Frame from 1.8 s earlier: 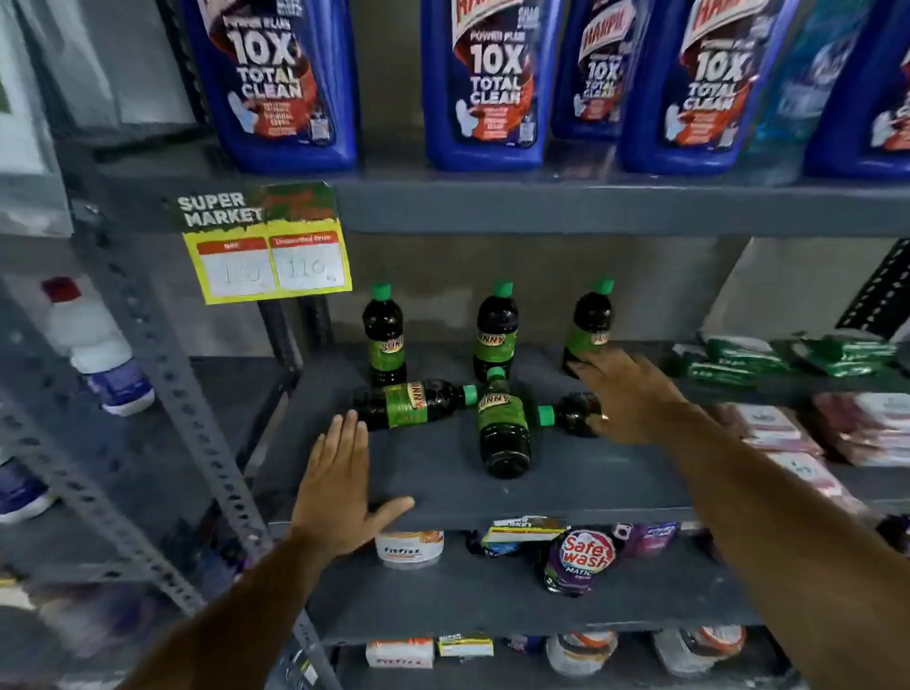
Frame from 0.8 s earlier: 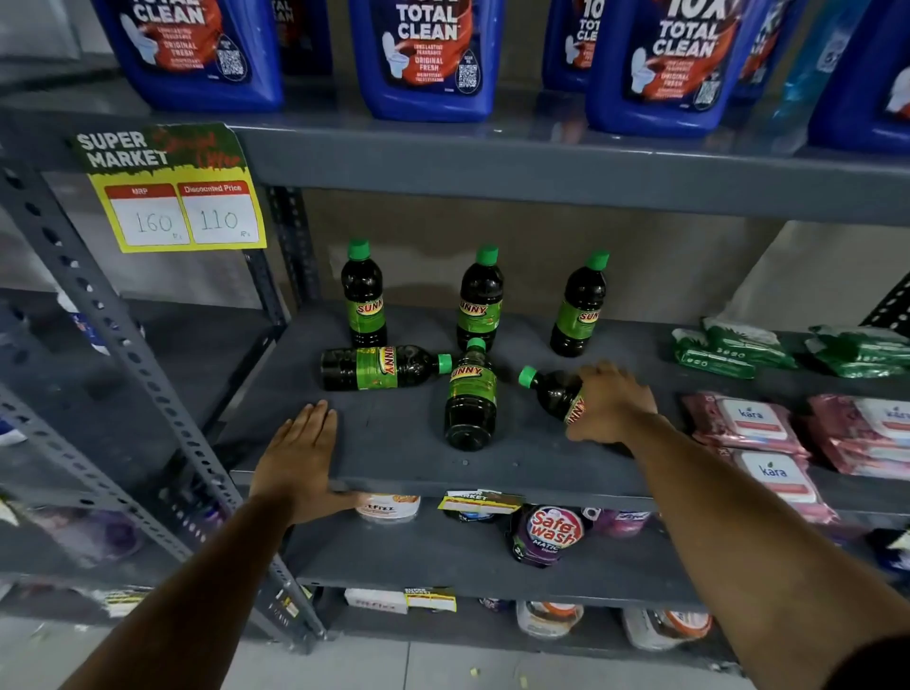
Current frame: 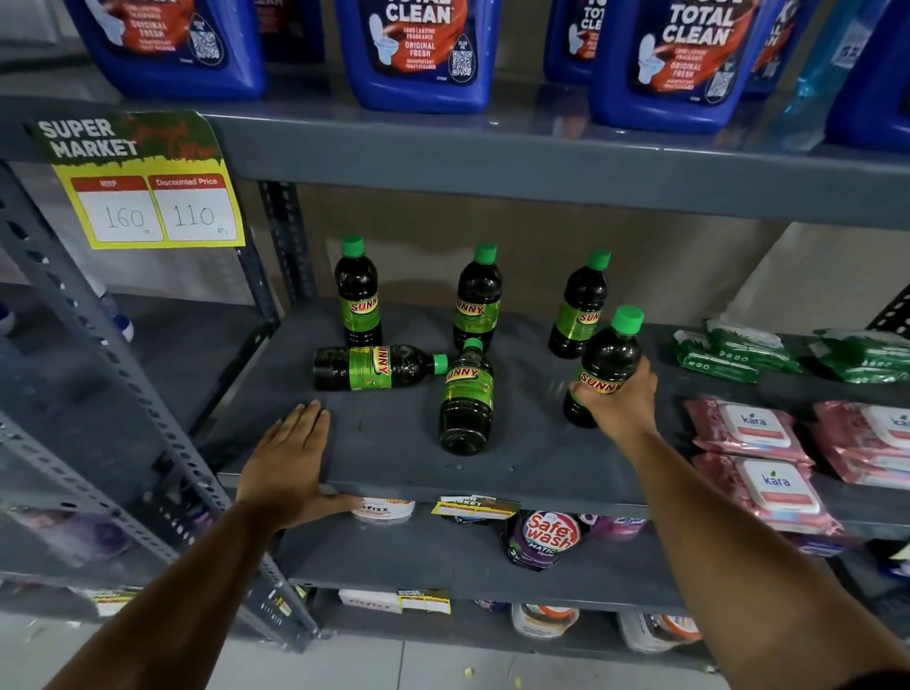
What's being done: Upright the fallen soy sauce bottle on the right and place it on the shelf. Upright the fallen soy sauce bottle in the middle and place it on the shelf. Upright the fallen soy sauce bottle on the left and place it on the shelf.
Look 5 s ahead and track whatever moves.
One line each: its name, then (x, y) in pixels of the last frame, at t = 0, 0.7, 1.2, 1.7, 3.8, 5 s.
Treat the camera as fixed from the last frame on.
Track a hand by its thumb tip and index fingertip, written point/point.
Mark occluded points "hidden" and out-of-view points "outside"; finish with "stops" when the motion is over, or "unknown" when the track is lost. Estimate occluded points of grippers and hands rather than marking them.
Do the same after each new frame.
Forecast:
dark soy sauce bottle with green cap: (466, 398) (466, 398) (465, 399) (465, 339) (476, 364) (476, 364)
dark soy sauce bottle with green cap: (375, 367) (375, 367) (375, 367) (375, 367) (371, 359) (325, 353)
left hand: (363, 496)/(322, 406) (363, 496)/(323, 406) (350, 498)/(324, 406) (349, 496)/(325, 407) (338, 489)/(292, 394) (338, 490)/(289, 391)
right hand: (573, 389)/(615, 360) (576, 392)/(599, 364) (435, 383)/(475, 385) (445, 366)/(495, 335) (365, 337)/(394, 361) (302, 397)/(358, 344)

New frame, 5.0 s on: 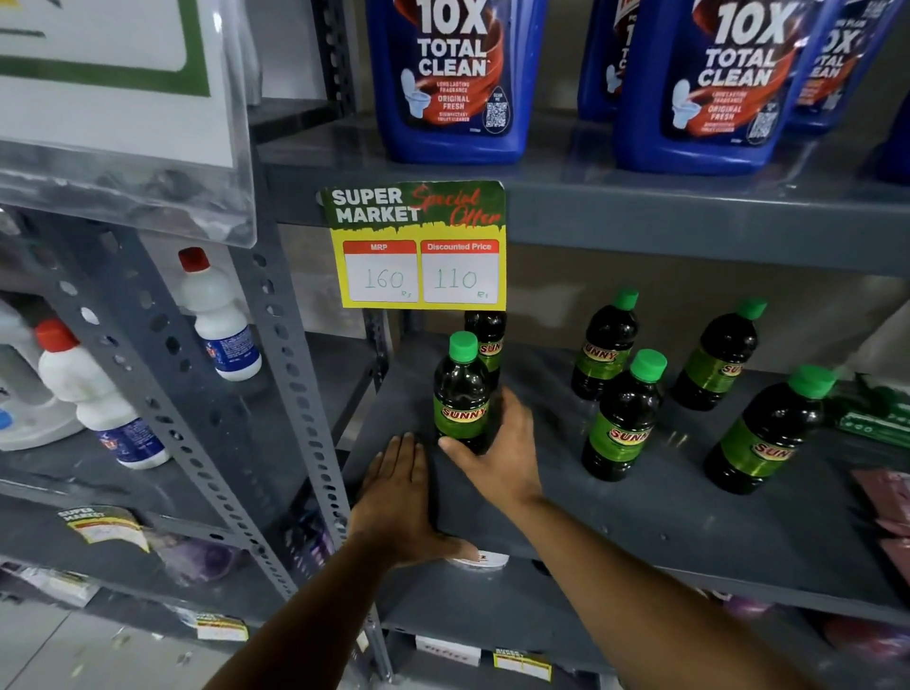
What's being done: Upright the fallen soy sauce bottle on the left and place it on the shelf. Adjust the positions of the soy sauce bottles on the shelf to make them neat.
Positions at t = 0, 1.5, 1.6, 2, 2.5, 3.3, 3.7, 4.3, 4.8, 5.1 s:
dark soy sauce bottle with green cap: (768, 432) (808, 501) stops
dark soy sauce bottle with green cap: (624, 418) (624, 418) (624, 418) (624, 418) (624, 420) (637, 465) stops
dark soy sauce bottle with green cap: (462, 397) (459, 397) (459, 397) (459, 397) (459, 397) (459, 397) (459, 397) (461, 441) (460, 450) (460, 450)
right hand: (442, 442)/(493, 389) (739, 537)/(808, 514) (739, 535)/(809, 511) (621, 558)/(680, 501) (583, 461)/(625, 425) (572, 555)/(644, 502) (464, 454)/(496, 392) (453, 492)/(472, 441) (524, 554)/(564, 521) (723, 537)/(814, 515)

